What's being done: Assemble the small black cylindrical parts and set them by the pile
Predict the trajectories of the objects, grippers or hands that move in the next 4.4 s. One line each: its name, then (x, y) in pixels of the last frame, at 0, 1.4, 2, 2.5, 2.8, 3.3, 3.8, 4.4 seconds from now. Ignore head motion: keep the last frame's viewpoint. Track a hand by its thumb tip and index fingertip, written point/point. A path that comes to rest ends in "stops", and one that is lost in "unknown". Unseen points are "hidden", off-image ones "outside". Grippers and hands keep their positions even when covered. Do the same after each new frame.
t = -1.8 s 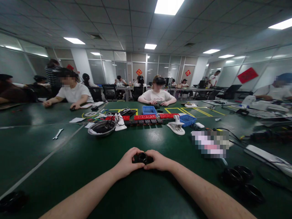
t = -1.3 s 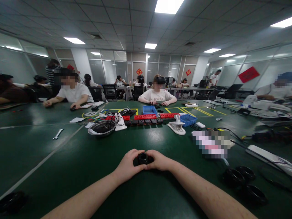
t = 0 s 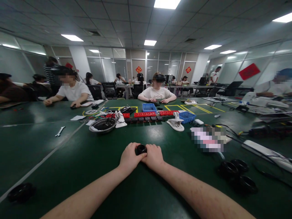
black threaded cylindrical fitting: (141, 149) (143, 155) (142, 150) (142, 153) stops
left hand: (145, 154)/(141, 147) (146, 163)/(146, 152) (146, 155)/(142, 148) (145, 161)/(145, 151) (145, 161)/(145, 150) (145, 161)/(145, 150) (146, 156)/(142, 149) (145, 161)/(146, 150)
right hand: (141, 155)/(145, 151) (146, 166)/(143, 158) (140, 157)/(146, 151) (146, 163)/(141, 156) (145, 164)/(140, 156) (145, 164)/(141, 156) (141, 159)/(146, 154) (145, 164)/(139, 155)

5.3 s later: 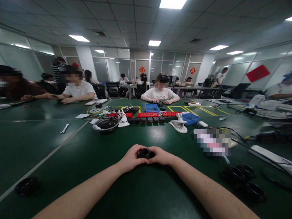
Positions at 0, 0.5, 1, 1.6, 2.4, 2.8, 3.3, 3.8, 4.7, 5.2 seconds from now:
black threaded cylindrical fitting: (145, 153) (144, 149) (144, 152) (142, 155) (142, 154) (140, 150) (140, 154) (162, 176) (229, 185) (267, 190)
black ring nut: hidden hidden hidden (149, 150) (155, 144) (152, 149) stops
left hand: (147, 161)/(147, 150) (147, 155)/(144, 147) (147, 159)/(146, 150) (147, 164)/(146, 149) (147, 160)/(144, 153) (144, 156)/(140, 146) (144, 160)/(140, 155) (152, 184)/(153, 173) (154, 180)/(155, 170) (154, 179)/(155, 170)
right hand: (147, 164)/(142, 155) (143, 157)/(148, 151) (144, 163)/(145, 153) (144, 158)/(144, 143) (152, 148)/(154, 141) (149, 153)/(151, 140) (152, 167)/(152, 162) (156, 182)/(158, 172) unknown

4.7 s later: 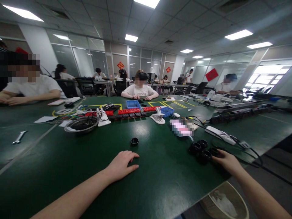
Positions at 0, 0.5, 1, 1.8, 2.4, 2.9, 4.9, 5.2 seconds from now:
black threaded cylindrical fitting: (193, 155) (213, 153) (211, 150) stops
black ring nut: (135, 142) (135, 142) (135, 142) (135, 142) (173, 190) hidden hidden hidden
left hand: (139, 165)/(140, 157) (139, 165)/(140, 157) (139, 165)/(140, 157) (138, 163)/(134, 163) (127, 148)/(124, 154) (129, 151)/(125, 156) (128, 150)/(124, 154) (121, 161)/(119, 157)

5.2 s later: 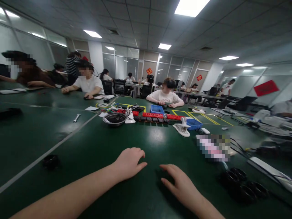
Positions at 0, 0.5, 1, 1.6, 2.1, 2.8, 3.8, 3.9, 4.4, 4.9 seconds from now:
black cylindrical fitting with ring: (51, 162) (51, 162) (73, 154) (159, 155) (162, 155) (157, 155) stops
left hand: (144, 162)/(142, 156) (54, 161)/(46, 153) (80, 158)/(75, 156) (164, 164)/(159, 156) (158, 161)/(159, 146) (158, 161)/(157, 154) (156, 163)/(158, 154) (156, 163)/(158, 154) (158, 162)/(156, 154) (156, 158)/(156, 152)
right hand: (166, 177)/(162, 166) (165, 181)/(160, 171) (169, 183)/(163, 173) (177, 169)/(171, 162) (164, 167)/(156, 152) (157, 167)/(158, 158) (158, 165)/(155, 158) (158, 165)/(155, 158) (154, 166)/(159, 158) (157, 164)/(155, 155)

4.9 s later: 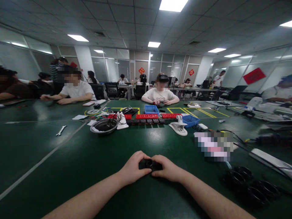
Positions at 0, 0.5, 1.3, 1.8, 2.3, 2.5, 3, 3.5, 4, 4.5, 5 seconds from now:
right hand: (153, 176)/(150, 165) (152, 175)/(152, 168) (150, 178)/(154, 166) (151, 177)/(152, 169) (152, 177)/(150, 170) (152, 177)/(151, 170) (152, 178)/(155, 168) (147, 172)/(150, 161) (151, 173)/(150, 167) (149, 172)/(153, 164) (150, 176)/(149, 162)

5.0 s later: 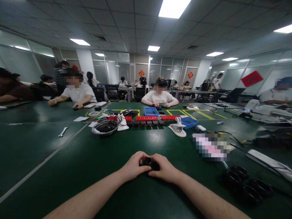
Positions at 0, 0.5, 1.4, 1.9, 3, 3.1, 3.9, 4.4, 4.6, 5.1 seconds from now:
right hand: (149, 175)/(149, 162) (150, 172)/(149, 166) (150, 173)/(153, 166) (148, 173)/(149, 163) (152, 172)/(151, 168) (152, 172)/(151, 167) (149, 169)/(152, 164) (151, 174)/(151, 166) stops

